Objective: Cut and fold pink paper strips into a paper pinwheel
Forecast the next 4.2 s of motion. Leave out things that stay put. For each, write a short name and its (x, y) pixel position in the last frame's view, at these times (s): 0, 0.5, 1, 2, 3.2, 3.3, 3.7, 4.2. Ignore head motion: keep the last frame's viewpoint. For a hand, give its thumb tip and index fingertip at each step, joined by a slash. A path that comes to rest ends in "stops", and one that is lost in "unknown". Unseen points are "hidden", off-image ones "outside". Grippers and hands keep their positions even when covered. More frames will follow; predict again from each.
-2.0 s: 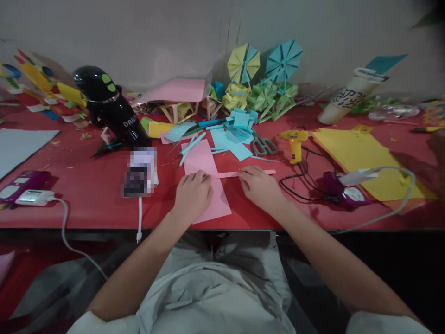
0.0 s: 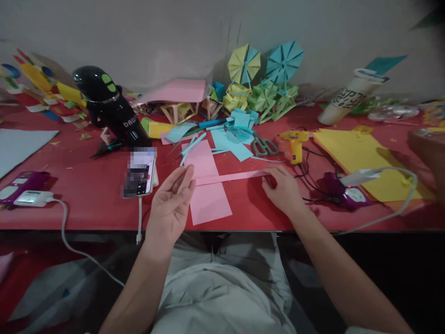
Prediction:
folded pink paper strip: (231, 177) (230, 177) (229, 177) (230, 169) (227, 162) stops
left hand: (189, 188)/(187, 167) (182, 184)/(177, 177) (188, 186)/(182, 175) (205, 164)/(209, 156) (197, 163)/(203, 162) (197, 163)/(204, 163) (202, 167)/(210, 167) (212, 172)/(215, 167)
right hand: (265, 179)/(260, 173) (262, 177)/(256, 172) (263, 178)/(256, 171) (257, 172)/(250, 166) (249, 159)/(249, 158) (248, 160)/(250, 159) (249, 166)/(241, 165) (243, 171)/(234, 166)

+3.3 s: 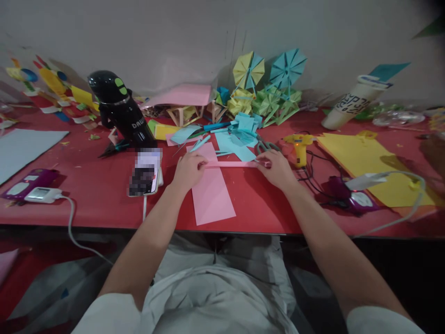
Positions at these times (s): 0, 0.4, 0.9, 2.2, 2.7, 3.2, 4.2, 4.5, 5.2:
left hand: (202, 164)/(208, 165) (206, 168)/(214, 168) (217, 174)/(219, 168) (216, 174)/(215, 168) (213, 173)/(211, 168) (220, 173)/(218, 166) (211, 172)/(210, 167) (206, 171)/(206, 166) (202, 167)/(202, 164)
right hand: (253, 162)/(254, 161) (254, 168)/(245, 167) (247, 173)/(238, 168) (257, 164)/(254, 167) (256, 164)/(256, 166) (245, 168)/(243, 165) (250, 167)/(246, 167) (261, 165)/(257, 167) (268, 162)/(263, 166)

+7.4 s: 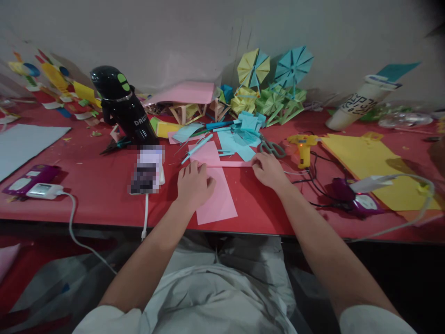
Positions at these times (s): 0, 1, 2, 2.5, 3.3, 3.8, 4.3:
left hand: (208, 177)/(205, 167) (218, 169)/(218, 169) (212, 162)/(212, 165) (211, 161)/(209, 165) (216, 164)/(216, 167) (217, 165)/(217, 167) (220, 167)/(221, 168)

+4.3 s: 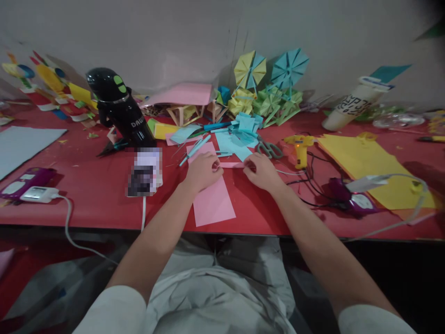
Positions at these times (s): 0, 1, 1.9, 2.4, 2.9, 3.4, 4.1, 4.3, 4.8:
folded pink paper strip: (232, 165) (231, 165) (231, 165) (231, 165) (231, 164) (231, 160) (236, 146) (238, 134) (244, 132)
thin white strip: (286, 173) (286, 173) (286, 173) (286, 173) (286, 173) (274, 168) (258, 163) (257, 162) (252, 157)
left hand: (218, 168)/(219, 169) (224, 172)/(228, 170) (224, 172)/(228, 171) (221, 166)/(225, 170) (222, 166)/(223, 169) (212, 159)/(216, 161) (213, 152)/(213, 154) (211, 147)/(211, 149) (214, 145)/(214, 148)
right hand: (246, 168)/(245, 167) (242, 171)/(233, 167) (238, 170)/(229, 168) (236, 166)/(231, 167) (236, 164)/(235, 167) (243, 161)/(242, 161) (264, 153)/(263, 150) (262, 153)/(260, 153) (251, 156)/(251, 157)

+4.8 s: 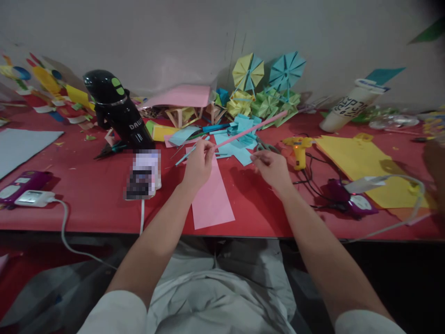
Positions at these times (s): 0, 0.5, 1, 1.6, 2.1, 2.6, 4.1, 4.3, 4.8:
folded pink paper strip: (243, 134) (250, 153) (240, 162) (236, 172) (236, 174) (235, 171) (204, 151) (204, 152) (212, 151)
thin white strip: (251, 159) hidden hidden hidden hidden hidden (230, 152) (230, 151) (268, 170)
left hand: (213, 147)/(213, 150) (225, 160)/(226, 162) (235, 166)/(234, 166) (235, 172)/(234, 161) (236, 177)/(236, 168) (235, 173)/(235, 167) (208, 149)/(207, 147) (210, 149)/(206, 145) (216, 159)/(216, 148)
right hand: (250, 158)/(250, 159) (237, 162)/(235, 167) (241, 156)/(242, 167) (238, 161)/(242, 168) (249, 149)/(251, 163) (239, 159)/(239, 166) (233, 153)/(234, 160) (231, 151)/(232, 158) (261, 151)/(267, 152)

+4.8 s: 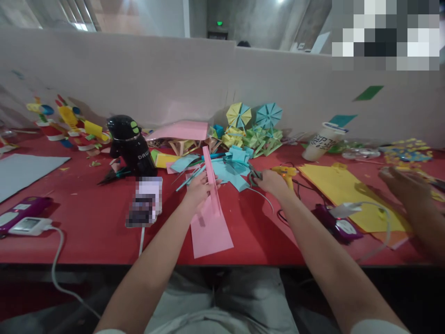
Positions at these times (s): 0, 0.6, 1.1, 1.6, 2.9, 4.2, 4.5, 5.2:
folded pink paper strip: (211, 179) (209, 171) (206, 160) (210, 157) (245, 154) (211, 169) stops
grey-green scissors: (256, 175) (278, 183) (250, 172) (244, 176) (245, 178) (254, 179) (253, 179) (252, 175)
left hand: (216, 186)/(215, 176) (215, 179)/(209, 165) (214, 170)/(206, 156) (216, 167)/(212, 154) (240, 189)/(232, 179) (222, 175)/(217, 173) (225, 175)/(217, 173) (227, 177)/(218, 174)
right hand: (255, 178)/(260, 179) (277, 185)/(278, 189) (241, 183)/(246, 183) (228, 186)/(235, 185) (236, 173)/(240, 179) (241, 173)/(247, 178) (240, 174)/(246, 179) (237, 176)/(243, 179)

